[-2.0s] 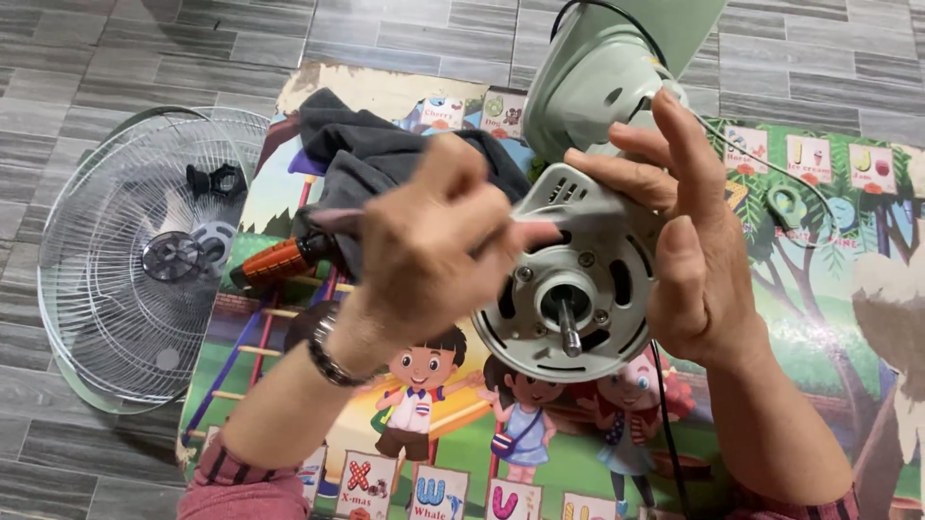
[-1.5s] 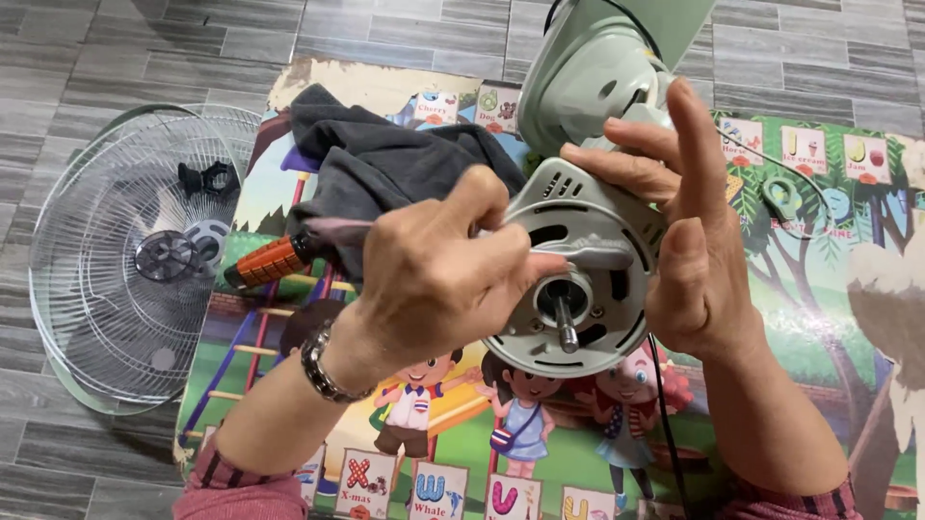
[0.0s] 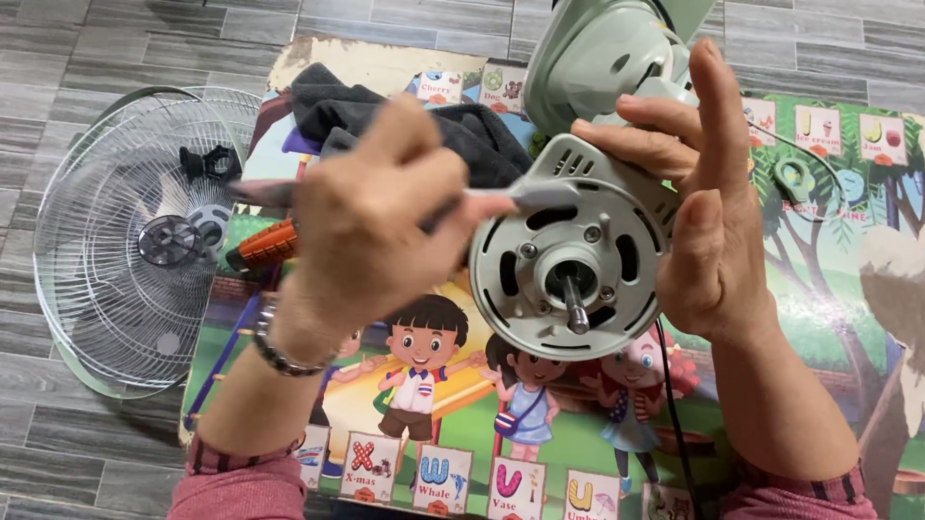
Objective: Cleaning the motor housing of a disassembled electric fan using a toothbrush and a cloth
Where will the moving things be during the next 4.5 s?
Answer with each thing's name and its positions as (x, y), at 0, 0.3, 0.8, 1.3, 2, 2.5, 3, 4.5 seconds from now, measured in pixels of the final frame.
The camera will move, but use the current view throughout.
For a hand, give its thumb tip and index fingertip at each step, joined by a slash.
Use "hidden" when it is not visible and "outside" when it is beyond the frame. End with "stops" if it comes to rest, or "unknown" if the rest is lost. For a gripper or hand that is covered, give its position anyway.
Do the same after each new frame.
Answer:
pink and grey toothbrush: (405, 195) (436, 207) (419, 173) (447, 197) (425, 216) (450, 193) (357, 202) (365, 245)
left hand: (517, 181)/(438, 210) (548, 213)/(468, 228) (512, 153)/(452, 182) (549, 194)/(482, 208) (532, 208)/(473, 221) (538, 181)/(476, 198) (454, 223)/(403, 217) (446, 295)/(399, 275)
right hand: (702, 193)/(702, 59) (709, 192)/(707, 51) (706, 194)/(704, 59) (704, 197)/(698, 61) (695, 192)/(698, 61) (692, 187)/(701, 54) (690, 184)/(698, 59) (683, 181)/(699, 62)

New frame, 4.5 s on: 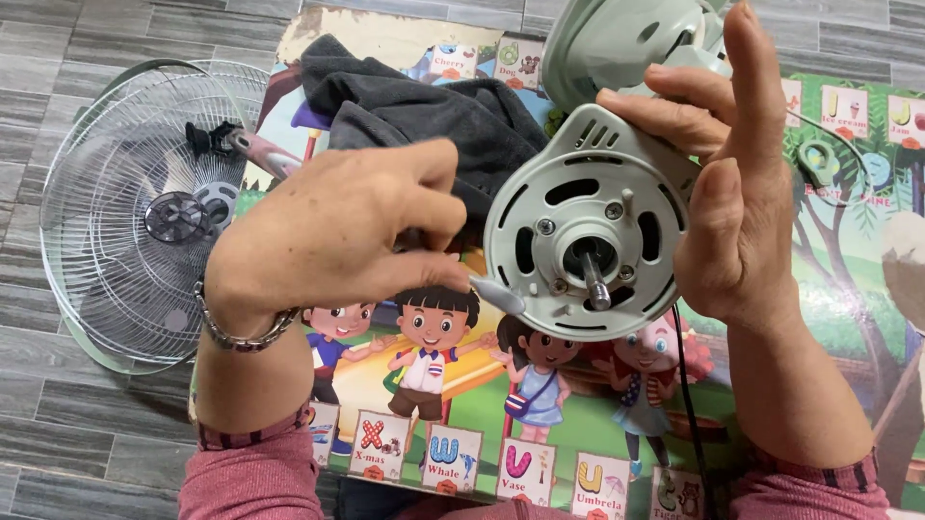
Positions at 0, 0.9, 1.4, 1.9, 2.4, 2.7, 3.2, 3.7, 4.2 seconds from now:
pink and grey toothbrush: (379, 224) (376, 170) (394, 184) (454, 151) (417, 159) (434, 158) (428, 107) (649, 103) (755, 99)
left hand: (461, 276)/(413, 255) (471, 217)/(419, 199) (487, 239)/(426, 218) (548, 136)/(482, 158) (524, 164)/(452, 166) (537, 157)/(463, 168) outside (636, 70)/(633, 5) (568, 174)/(608, 90)
right hand: (716, 158)/(739, 29) (713, 157)/(739, 31) (715, 158)/(738, 27) (717, 156)/(734, 25) (719, 164)/(732, 27) (713, 167)/(722, 32) (620, 185)/(686, 58) (627, 200)/(612, 118) (736, 182)/(740, 114)

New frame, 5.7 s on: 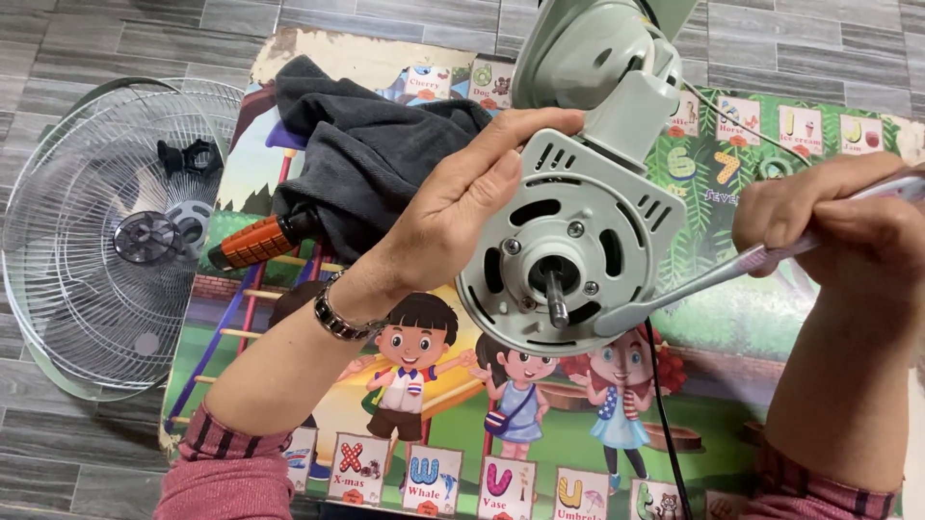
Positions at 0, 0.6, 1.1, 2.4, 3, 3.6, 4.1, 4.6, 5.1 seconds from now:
pink and grey toothbrush: (773, 253) (735, 275) (732, 272) (614, 442) (590, 432) (591, 426) (578, 364) (757, 360) (665, 419)
right hand: (827, 211)/(789, 245) (783, 253)/(741, 278) (803, 258)/(758, 268) (619, 489)/(624, 446) (587, 472)/(584, 429) (595, 441)/(578, 412) (578, 419)/(570, 378) (759, 466)/(753, 405) (661, 480)/(646, 421)

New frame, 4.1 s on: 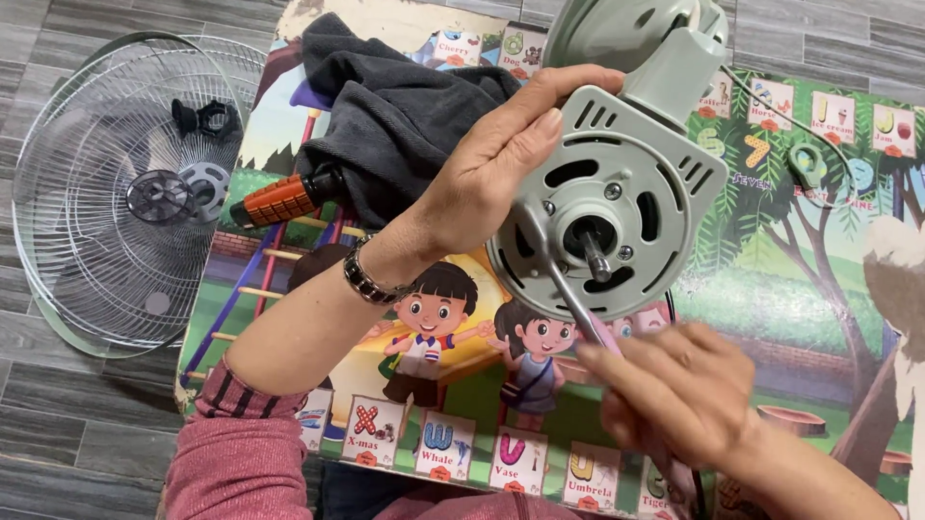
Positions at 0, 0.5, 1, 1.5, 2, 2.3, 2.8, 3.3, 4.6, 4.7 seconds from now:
pink and grey toothbrush: (600, 344) (783, 346) (685, 401) (711, 348) (680, 316) (679, 359) (681, 381) (668, 333) (719, 354) (716, 375)
right hand: (597, 399)/(591, 357) (779, 452)/(776, 391) (679, 461)/(666, 403) (711, 448)/(699, 377) (644, 373)/(651, 343) (653, 411)/(658, 391) (654, 418)/(654, 400) (644, 389)/(641, 369) (687, 385)/(684, 365) (692, 406)/(689, 385)

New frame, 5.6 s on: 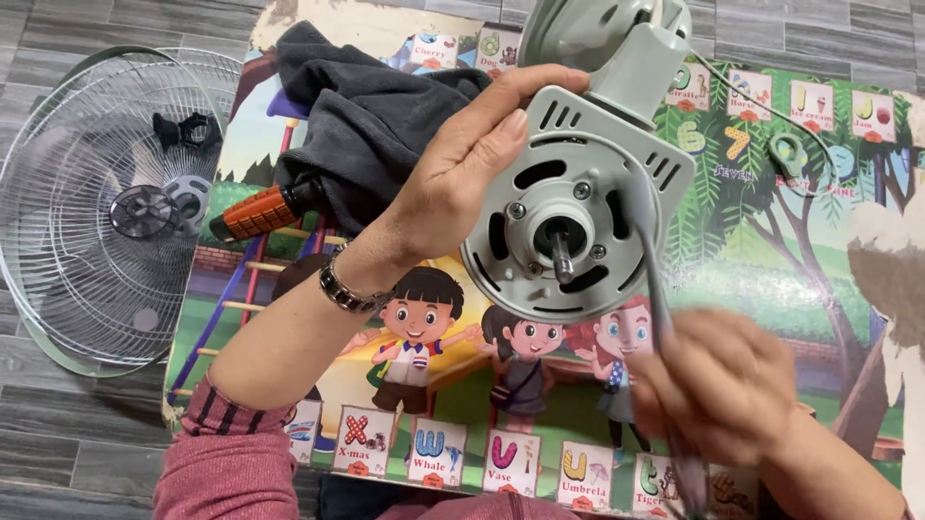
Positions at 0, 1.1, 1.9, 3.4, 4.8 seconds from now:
pink and grey toothbrush: (663, 335) (657, 403) (642, 393) (679, 300) (627, 280)
right hand: (641, 374)/(639, 361) (647, 435)/(648, 424) (615, 438)/(626, 416) (639, 360)/(648, 329) (614, 312)/(612, 292)

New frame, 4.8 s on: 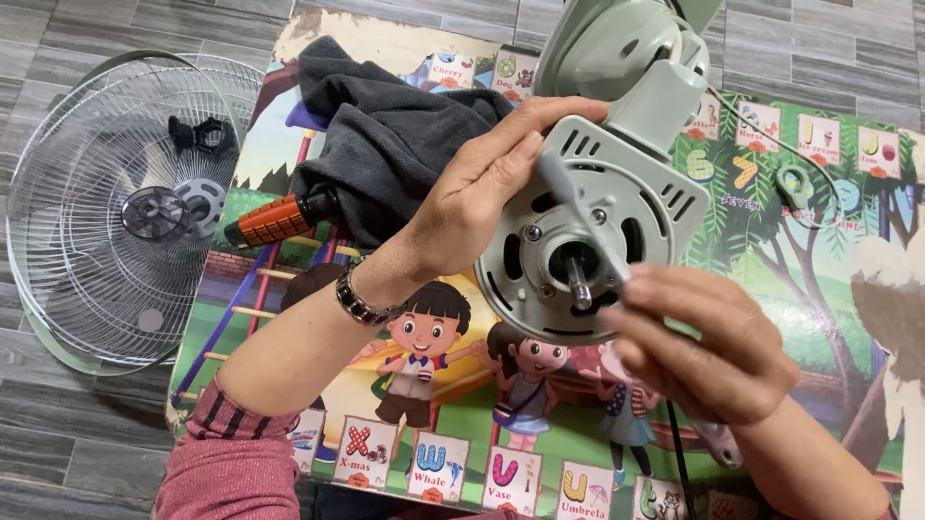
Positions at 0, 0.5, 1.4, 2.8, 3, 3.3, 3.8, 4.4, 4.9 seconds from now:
pink and grey toothbrush: (636, 300) (668, 262) (719, 297) (730, 244) (806, 222) (700, 265) (754, 225) (749, 229) (669, 267)
left hand: (541, 141)/(601, 112) (541, 141)/(602, 112) (511, 126)/(600, 111) (524, 131)/(598, 114) (522, 132)/(599, 111) (522, 134)/(602, 114) (505, 129)/(603, 113) (501, 130)/(601, 113) (491, 125)/(599, 109)
right hand: (622, 332)/(620, 312) (642, 312)/(644, 288) (752, 312)/(730, 293) (780, 262)/(742, 253) (903, 219)/(836, 238) (709, 265)/(697, 276) (774, 228)/(758, 246) (770, 227)/(750, 247) (687, 267)/(683, 274)

